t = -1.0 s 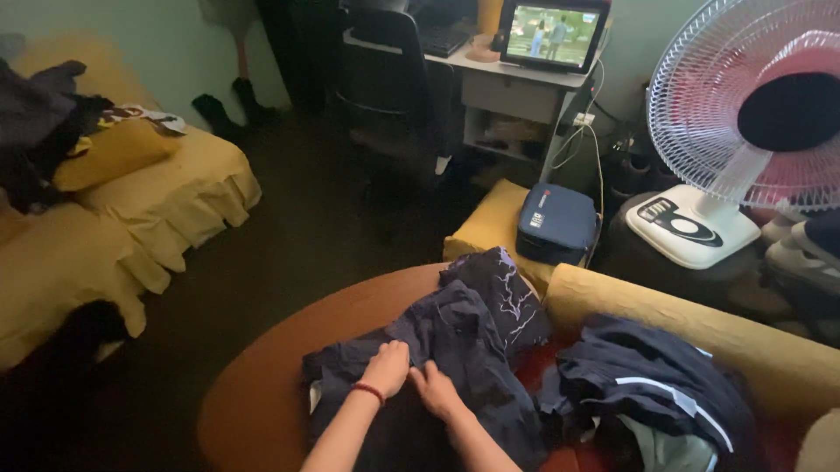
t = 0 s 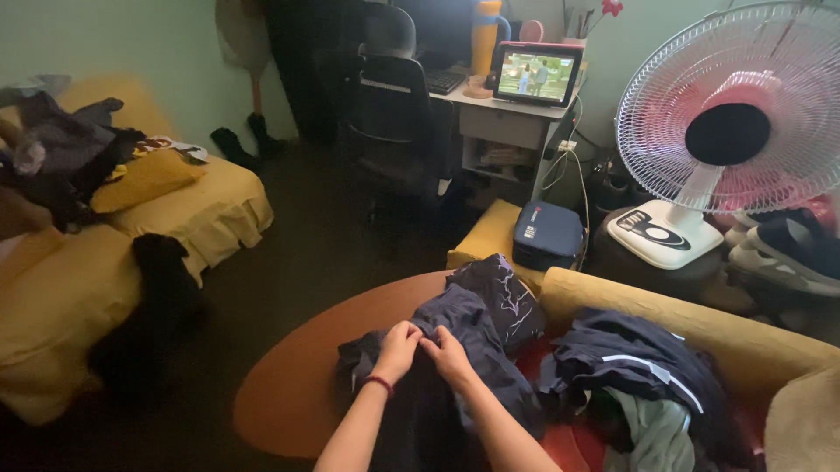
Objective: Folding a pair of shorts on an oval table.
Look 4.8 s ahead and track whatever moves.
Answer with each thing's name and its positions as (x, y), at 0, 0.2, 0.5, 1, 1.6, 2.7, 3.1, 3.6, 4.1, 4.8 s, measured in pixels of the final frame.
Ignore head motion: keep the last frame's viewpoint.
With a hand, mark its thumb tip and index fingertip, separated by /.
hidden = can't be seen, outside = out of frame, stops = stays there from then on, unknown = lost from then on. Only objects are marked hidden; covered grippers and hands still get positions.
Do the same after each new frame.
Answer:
dark navy shorts: (440, 378) (443, 383) (436, 385) (436, 394) (437, 396) (445, 391) (434, 402) (439, 405) (428, 405) (459, 356)
left hand: (419, 330)/(416, 332) (413, 324)/(411, 325) (406, 311)/(404, 312) (426, 303)/(423, 303) (428, 301)/(424, 298) (422, 307)/(429, 306) (416, 297)/(416, 296) (442, 321)/(440, 319) (422, 314)/(429, 317) (364, 341)/(361, 342)
right hand: (420, 339)/(431, 336) (419, 339)/(434, 336) (422, 341)/(437, 338) (436, 328)/(445, 327) (436, 316)/(443, 319) (468, 308)/(455, 299) (450, 314)/(447, 304) (443, 320)/(451, 305) (476, 357)/(479, 350) (541, 258)/(527, 259)

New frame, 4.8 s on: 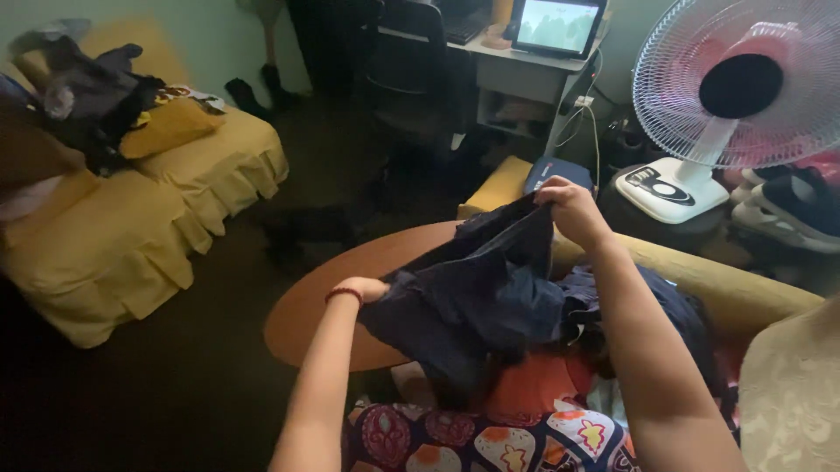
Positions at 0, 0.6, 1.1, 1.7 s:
dark navy shorts: (470, 295) (431, 257) (447, 240) (459, 289)
left hand: (383, 280)/(379, 283) (299, 177)/(305, 178) (320, 202)/(314, 193) (452, 216)/(450, 196)
right hand: (552, 205)/(539, 206) (560, 188)/(561, 172) (574, 158)/(581, 148) (454, 202)/(452, 183)

